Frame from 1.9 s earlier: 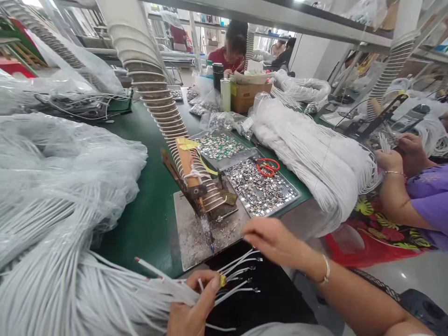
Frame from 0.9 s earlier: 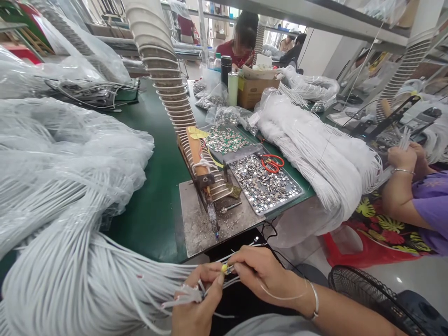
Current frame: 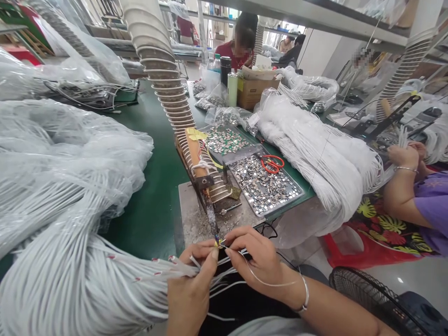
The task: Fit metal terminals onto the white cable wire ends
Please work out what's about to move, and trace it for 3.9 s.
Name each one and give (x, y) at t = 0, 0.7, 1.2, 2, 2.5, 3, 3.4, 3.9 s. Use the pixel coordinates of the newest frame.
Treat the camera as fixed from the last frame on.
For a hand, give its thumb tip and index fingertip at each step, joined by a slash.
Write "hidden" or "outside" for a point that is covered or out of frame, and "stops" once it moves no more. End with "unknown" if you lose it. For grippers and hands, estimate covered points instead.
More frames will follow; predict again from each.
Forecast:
thin solder wire: (267, 284) (269, 282) (278, 289) (264, 281) (262, 280) (266, 279) (267, 282) (262, 274)
small yellow connector holder: (218, 245) (217, 248) (221, 263) (216, 246) (214, 245) (220, 252) (219, 250) (215, 243)
small metal terminal: (223, 244) (223, 247) (227, 263) (222, 245) (220, 243) (225, 249) (224, 248) (219, 240)
left hand: (214, 249)/(218, 258) (214, 254)/(216, 263) (217, 266)/(215, 280) (215, 249)/(211, 261) (213, 248)/(209, 258) (217, 256)/(215, 267) (218, 254)/(213, 263) (214, 248)/(208, 260)
right hand: (232, 252)/(231, 259) (230, 254)/(229, 261) (232, 267)/(230, 272) (230, 254)/(227, 258) (227, 249)/(225, 255) (230, 253)/(229, 259) (230, 256)/(231, 261) (224, 247)/(226, 253)

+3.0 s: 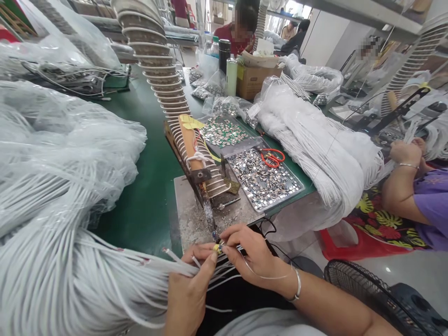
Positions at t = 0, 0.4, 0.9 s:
small yellow connector holder: (217, 248) (216, 246) (211, 240)
small metal terminal: (222, 245) (221, 245) (216, 237)
left hand: (214, 253)/(212, 263) (215, 251)/(210, 260) (211, 245)/(204, 257)

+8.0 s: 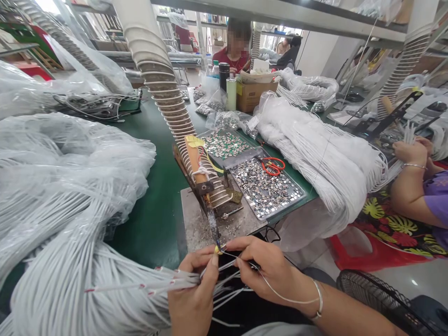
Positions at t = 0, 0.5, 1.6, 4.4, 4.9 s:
bundle of white cables: (130, 291) (134, 292) (132, 288) hidden (139, 291)
thin solder wire: (277, 295) (280, 297) (277, 289) (285, 207) (282, 268)
small yellow connector holder: (217, 250) (219, 254) (217, 249) hidden (230, 277)
right hand: (241, 263)/(243, 272) (242, 269)/(243, 274) (237, 259)/(239, 266) (258, 194)/(259, 197) (244, 256)/(242, 262)

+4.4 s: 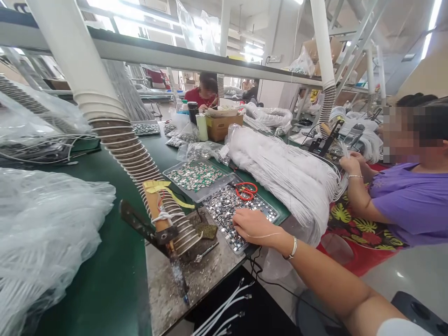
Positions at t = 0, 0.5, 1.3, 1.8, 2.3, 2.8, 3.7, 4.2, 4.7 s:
thin solder wire: (265, 235) (265, 314) outside outside outside outside outside stops
small yellow connector holder: hidden outside outside (194, 325) (190, 309) (192, 311) (192, 315) (189, 313) (195, 320)
small metal terminal: hidden hidden outside (200, 323) (196, 307) (196, 309) (196, 309) (194, 306) (199, 316)
right hand: (237, 226)/(237, 230) (222, 312)/(221, 320) outside (220, 334)/outside (216, 320)/(214, 335) (217, 323)/outside (215, 324)/(215, 333) (211, 322)/(210, 331) (215, 328)/(216, 335)

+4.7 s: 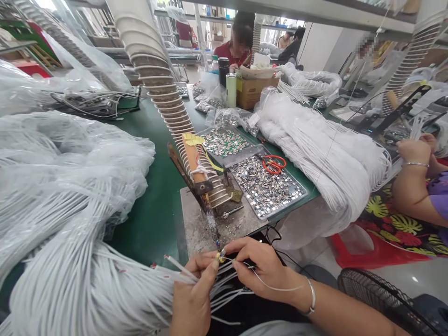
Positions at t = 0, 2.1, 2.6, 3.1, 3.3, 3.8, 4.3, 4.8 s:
bundle of white cables: (133, 291) hidden hidden (144, 288) (139, 295) (136, 297) (132, 294) (132, 293)
thin solder wire: (270, 287) hidden (284, 192) (276, 286) (277, 295) (282, 299) (273, 304) (269, 293)
small yellow connector holder: (219, 257) hidden hidden (229, 273) (228, 277) (227, 280) (222, 256) (217, 249)
small metal terminal: hidden hidden hidden (234, 273) (232, 280) (233, 280) (227, 256) (223, 248)
right hand: (237, 266)/(239, 271) (262, 226)/(260, 233) (260, 190)/(262, 192) (239, 274)/(234, 276) (235, 284)/(231, 285) (243, 276)/(229, 272) (240, 271)/(238, 276) (235, 261)/(234, 268)

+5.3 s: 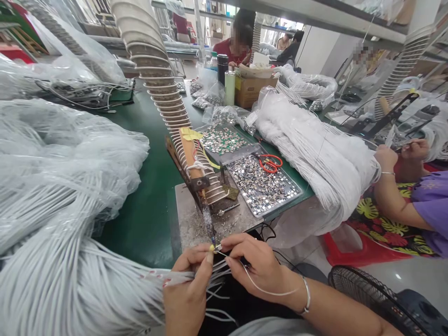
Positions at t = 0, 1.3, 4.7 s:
thin solder wire: (263, 290) (265, 283) (279, 273)
small yellow connector holder: (212, 248) (213, 246) (228, 275)
left hand: (209, 255)/(211, 264) (210, 250)/(206, 261) (223, 270)/(225, 275)
right hand: (230, 260)/(230, 267) (227, 257)/(226, 261) (242, 256)/(240, 258)

